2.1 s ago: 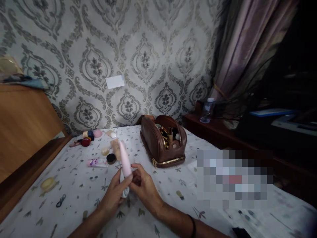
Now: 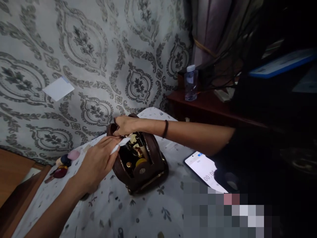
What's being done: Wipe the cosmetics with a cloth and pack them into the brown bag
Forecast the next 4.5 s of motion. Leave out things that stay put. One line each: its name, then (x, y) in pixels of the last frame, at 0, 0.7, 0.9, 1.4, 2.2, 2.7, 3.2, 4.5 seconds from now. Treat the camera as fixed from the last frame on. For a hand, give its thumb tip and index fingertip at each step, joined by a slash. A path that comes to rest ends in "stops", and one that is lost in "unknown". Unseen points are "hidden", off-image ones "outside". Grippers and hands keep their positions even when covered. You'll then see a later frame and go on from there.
pink cosmetic tube: (129, 125) (126, 131) (125, 132) (122, 129) stops
white wiping cloth: (120, 144) (116, 141) (96, 138) (80, 183) (73, 199) (68, 204) (57, 190) hidden
left hand: (117, 147)/(123, 141) (115, 143)/(122, 136) (96, 143)/(103, 140) (85, 179)/(92, 179) (68, 200)/(78, 196) (67, 200)/(69, 215) (57, 187)/(60, 202) unknown
right hand: (115, 136)/(119, 132) (119, 129)/(121, 130) (118, 131)/(118, 131) (123, 124)/(119, 128) (89, 230)/(87, 231) outside outside outside

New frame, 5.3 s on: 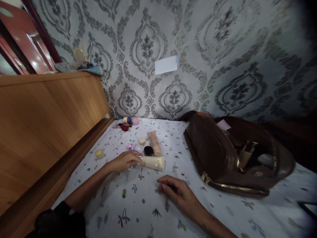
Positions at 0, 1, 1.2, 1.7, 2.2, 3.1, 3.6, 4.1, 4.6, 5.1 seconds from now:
white wiping cloth: (139, 159) hidden hidden hidden hidden (143, 179) (143, 176) (139, 180) (137, 188) (138, 183)
black tube with silver cap: (120, 124) hidden hidden (124, 118) (156, 168) (158, 190) (157, 195) (157, 193) (154, 197) (155, 195)
left hand: (141, 162)/(145, 167) (124, 124)/(123, 122) (124, 125)/(123, 124) (121, 123)/(120, 120) (143, 166)/(147, 162) (137, 177)/(142, 171) (144, 172)/(149, 166) (145, 192)/(144, 179) (143, 174)/(132, 186) (136, 165)/(141, 180)
right hand: (160, 183)/(156, 185) (149, 175)/(143, 166) (149, 175)/(143, 168) (148, 176)/(142, 174) (158, 173)/(160, 161) (158, 193)/(153, 184) (157, 197)/(152, 188) (158, 195)/(154, 188) (157, 202)/(151, 190) (156, 198)/(153, 188)

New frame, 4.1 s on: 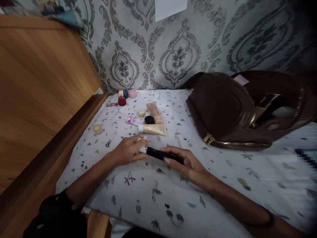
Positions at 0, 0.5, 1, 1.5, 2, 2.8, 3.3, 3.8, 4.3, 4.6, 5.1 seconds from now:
white wiping cloth: (143, 147) (142, 154) (142, 150) (150, 151) (147, 153) (156, 151) (144, 150) (133, 150) (161, 157) (141, 146) (134, 145)
black tube with silver cap: (163, 155) (162, 159) (162, 157) (157, 149) (156, 150) (159, 158) (150, 154) (149, 152) (137, 146) (151, 152) (149, 151)
left hand: (150, 156)/(148, 146) (147, 141)/(136, 153) (139, 132)/(145, 147) (164, 153)/(164, 148) (154, 156)/(151, 152) (155, 160)/(158, 151) (135, 150)/(139, 142) (136, 151)/(130, 151) (160, 163)/(163, 154) (142, 150)/(140, 145) (137, 139)/(133, 145)
right hand: (163, 157)/(158, 153) (163, 163)/(156, 155) (161, 160)/(158, 152) (158, 166)/(156, 153) (166, 155)/(163, 145) (161, 160)/(165, 164) (163, 159)/(164, 161) (166, 157)/(161, 155) (165, 159)/(164, 162) (163, 157)/(163, 162) (165, 158)/(161, 155)

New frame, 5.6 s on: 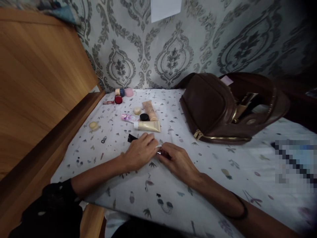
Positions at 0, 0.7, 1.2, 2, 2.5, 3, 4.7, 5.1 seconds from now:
white wiping cloth: (158, 147) hidden hidden hidden (161, 136) (161, 150) (176, 148) (177, 150)
black tube with silver cap: (134, 139) (145, 144) (147, 144) (147, 137) (154, 117) (160, 119) (259, 51) (241, 64)
left hand: (158, 146)/(153, 147) (138, 133)/(137, 135) (141, 135)/(139, 137) (137, 122)/(135, 123) (165, 136)/(162, 136) (173, 137)/(170, 141) (182, 149)/(176, 144) (185, 143)/(177, 144)
right hand: (158, 152)/(159, 156) (158, 149)/(155, 150) (157, 149)/(156, 152) (159, 141)/(160, 150) (169, 139)/(167, 142) (170, 138)/(163, 134) (263, 42)/(268, 35) (244, 56)/(246, 54)

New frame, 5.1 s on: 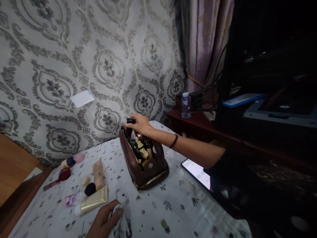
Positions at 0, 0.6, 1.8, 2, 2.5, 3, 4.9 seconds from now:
white wiping cloth: (120, 221) (133, 142) hidden hidden (132, 149) (133, 148) hidden
black tube with silver cap: (129, 128) (133, 121) (128, 134) (128, 134) (128, 134) hidden hidden
left hand: (121, 208)/(124, 208) (131, 141)/(136, 140) (126, 149)/(134, 146) (127, 149)/(135, 145) (127, 149)/(135, 145) (127, 149)/(134, 145) (101, 205)/(110, 191)
right hand: (127, 125)/(129, 123) (130, 116)/(132, 116) (128, 136)/(126, 137) (129, 138)/(125, 138) (130, 131)/(126, 134) (125, 131)/(130, 132) (114, 144)/(113, 147)

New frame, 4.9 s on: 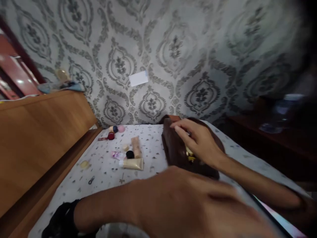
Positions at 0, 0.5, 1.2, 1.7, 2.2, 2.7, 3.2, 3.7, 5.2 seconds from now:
white wiping cloth: hidden hidden (113, 173) (121, 172) (117, 171) (112, 171) (112, 171) (117, 174) (112, 173)
cream tube with white cap: (132, 164) (132, 164) (129, 162) (133, 176) (129, 178) (126, 183) (129, 179) (132, 178) (128, 176)
right hand: (175, 127)/(169, 130) (141, 172)/(139, 173) (132, 168)/(133, 161) (131, 181)/(131, 176) (127, 180)/(128, 181) (122, 186)/(124, 185) (126, 186)/(126, 177) (127, 183)/(127, 175) (127, 178)/(128, 180)

